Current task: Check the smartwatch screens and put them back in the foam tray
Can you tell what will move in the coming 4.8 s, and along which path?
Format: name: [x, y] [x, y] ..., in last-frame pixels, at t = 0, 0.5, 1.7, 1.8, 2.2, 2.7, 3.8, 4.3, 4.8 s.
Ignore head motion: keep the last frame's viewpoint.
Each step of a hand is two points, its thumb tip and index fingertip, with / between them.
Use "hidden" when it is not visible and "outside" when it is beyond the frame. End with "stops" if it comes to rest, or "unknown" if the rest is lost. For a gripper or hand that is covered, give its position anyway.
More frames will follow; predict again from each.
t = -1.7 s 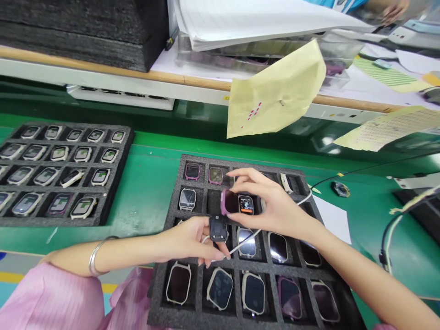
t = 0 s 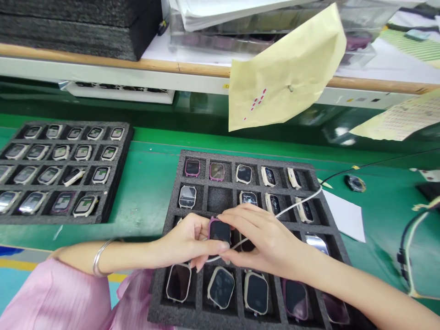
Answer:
black charging dock with white cable: hidden hidden [217, 242] [214, 246] [194, 240] hidden hidden hidden hidden
purple smartwatch: [220, 232] [220, 231] [223, 197] [221, 201] [220, 190] [220, 178] stops
silver smartwatch: [187, 196] [187, 196] [187, 196] [187, 196] [188, 195] [203, 237] [200, 248] [199, 257] [205, 259]
left hand: [231, 245]/[219, 255] [231, 245]/[216, 248] [227, 274]/[227, 253] [221, 277]/[220, 259] [206, 272]/[204, 256] [211, 291]/[211, 250] [212, 292]/[207, 257] [212, 274]/[210, 275] [216, 278]/[215, 283]
right hand: [223, 243]/[217, 223] [222, 242]/[217, 224] [222, 206]/[218, 186] [210, 206]/[205, 190] [186, 202]/[187, 192] [202, 246]/[196, 225] [201, 265]/[188, 245] outside outside/[202, 313]

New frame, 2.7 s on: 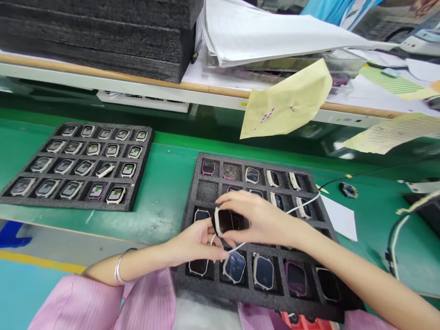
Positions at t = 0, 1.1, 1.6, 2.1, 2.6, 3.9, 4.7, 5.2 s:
silver smartwatch: [225, 221] [223, 230] [222, 237] [226, 239] [233, 231] [210, 175] stops
silver smartwatch: [202, 215] [202, 215] [202, 215] [202, 215] [202, 215] [206, 201] [224, 230] [224, 232]
left hand: [235, 258]/[230, 233] [234, 262]/[226, 239] [235, 247]/[230, 252] [237, 250]/[234, 258] [249, 239]/[241, 249] [245, 264]/[239, 255] [236, 262]/[233, 238] [238, 243]/[227, 243]
right hand: [224, 228]/[220, 212] [225, 242]/[214, 227] [241, 309]/[231, 303] [241, 313]/[218, 292] [248, 297]/[242, 290] [209, 208]/[210, 197] [232, 239]/[223, 225] [229, 241]/[217, 224]

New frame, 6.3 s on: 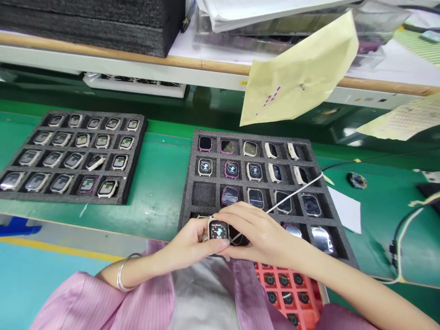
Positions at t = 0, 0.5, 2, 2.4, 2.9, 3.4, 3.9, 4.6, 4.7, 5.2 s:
silver smartwatch: [219, 231] [219, 232] [205, 196] stops
purple smartwatch: [230, 195] [230, 195] [232, 222] [227, 224] [229, 233] [230, 235] [230, 234] [233, 197] stops
silver smartwatch: [256, 199] [256, 199] [256, 199] [256, 199] [256, 199] [256, 199] [256, 199] [256, 199] [259, 201] [256, 245]
left hand: [232, 240]/[218, 242] [234, 243]/[223, 246] [243, 255]/[237, 232] [244, 235]/[231, 236] [244, 243]/[236, 246] [242, 247]/[234, 245] [242, 245]/[236, 247] [263, 266]/[256, 250] [268, 271]/[261, 252] [266, 271]/[256, 246]
right hand: [218, 246]/[214, 222] [218, 249]/[213, 225] [239, 228]/[233, 215] [232, 236]/[226, 220] [231, 246]/[227, 224] [228, 246]/[229, 228] [232, 246]/[231, 228] [261, 208]/[258, 193] [259, 209]/[258, 193] [255, 252]/[248, 230]

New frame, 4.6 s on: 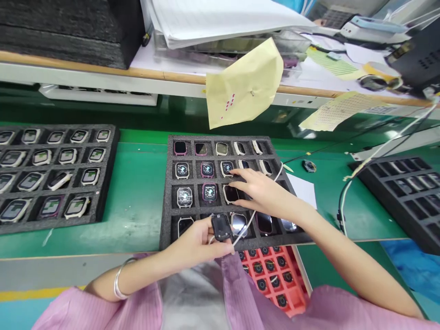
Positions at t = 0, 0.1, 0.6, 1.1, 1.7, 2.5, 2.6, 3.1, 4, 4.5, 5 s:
black charging dock with white cable: [221, 226] [225, 227] hidden hidden hidden hidden hidden hidden [240, 223] [241, 222] hidden
silver smartwatch: [231, 193] [231, 193] [230, 231] [227, 228] [224, 230] [225, 233] [226, 234] [226, 236] [229, 196] stops
silver smartwatch: [253, 191] [253, 191] [253, 191] [253, 191] [253, 191] [253, 191] [253, 191] [253, 191] [254, 194] [263, 218] [241, 228]
left hand: [236, 248]/[231, 236] [241, 252]/[235, 237] [239, 253]/[232, 234] [234, 233]/[223, 236] [235, 235]/[226, 237] [236, 241]/[230, 238] [236, 242]/[231, 237] [236, 243]/[229, 242] [258, 239]/[250, 230] [263, 254]/[252, 232] [261, 242]/[248, 239]
right hand: [235, 199]/[230, 186] [233, 200]/[231, 186] [230, 238]/[222, 220] [221, 238]/[216, 221] [221, 243]/[217, 221] [224, 248]/[219, 224] [225, 249]/[220, 224] [228, 251]/[221, 225] [260, 200]/[255, 188] [265, 222]/[259, 204] [249, 237]/[240, 217]

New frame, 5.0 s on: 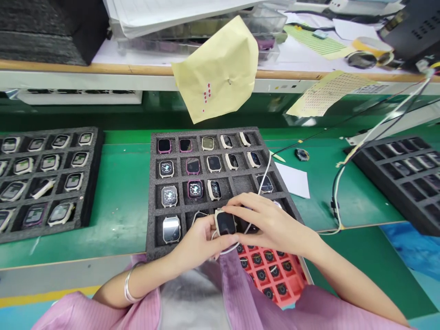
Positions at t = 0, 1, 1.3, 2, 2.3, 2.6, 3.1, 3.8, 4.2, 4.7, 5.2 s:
black charging dock with white cable: hidden hidden hidden [223, 226] [247, 236] [242, 221] [242, 224] [244, 225] hidden hidden hidden
silver smartwatch: [225, 223] [217, 228] [217, 228] [239, 185] stops
silver smartwatch: [265, 183] [265, 183] [265, 183] [266, 186] [266, 187] [266, 187] [267, 180] [272, 181] [244, 227] [248, 232] [245, 233]
left hand: [242, 236]/[232, 233] [229, 236]/[216, 244] [229, 235]/[215, 243] [238, 250]/[237, 235] [264, 260]/[259, 246] [260, 241]/[253, 233] [261, 248]/[254, 231] [261, 247]/[258, 233] [262, 255]/[251, 238] [264, 250]/[252, 240] [262, 247]/[249, 243]
right hand: [232, 232]/[223, 212] [220, 241]/[216, 218] [219, 242]/[216, 215] [247, 191]/[241, 176] [270, 187]/[262, 182] [266, 194]/[262, 182] [266, 192]/[263, 183] [268, 181]/[267, 176] [252, 240]/[245, 232] [252, 239]/[240, 224] [245, 245]/[239, 223]

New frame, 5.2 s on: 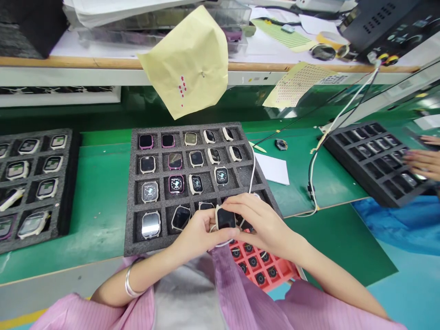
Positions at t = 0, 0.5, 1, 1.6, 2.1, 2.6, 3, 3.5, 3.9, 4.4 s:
black charging dock with white cable: hidden hidden hidden hidden [258, 240] [269, 261] [245, 231] [238, 223] hidden hidden
silver smartwatch: [225, 219] [226, 224] [235, 228] [250, 229] [249, 174] stops
silver smartwatch: [256, 203] [256, 203] [256, 203] [256, 203] [256, 203] [256, 203] [257, 204] [253, 230] [242, 226] [241, 233]
left hand: [241, 231]/[231, 229] [240, 232]/[242, 234] [250, 238]/[249, 240] [269, 248]/[258, 236] [283, 266]/[271, 254] [295, 289]/[278, 277] [263, 247]/[254, 236] [257, 256]/[252, 231] [258, 239]/[245, 238] [259, 241]/[241, 244]
right hand: [226, 231]/[220, 211] [250, 193]/[245, 189] [258, 193]/[256, 188] [252, 246]/[241, 216] [253, 184]/[253, 176] [278, 208]/[275, 203] [257, 214]/[255, 199] [254, 244]/[254, 218] [241, 232]/[235, 215] [238, 250]/[234, 223]

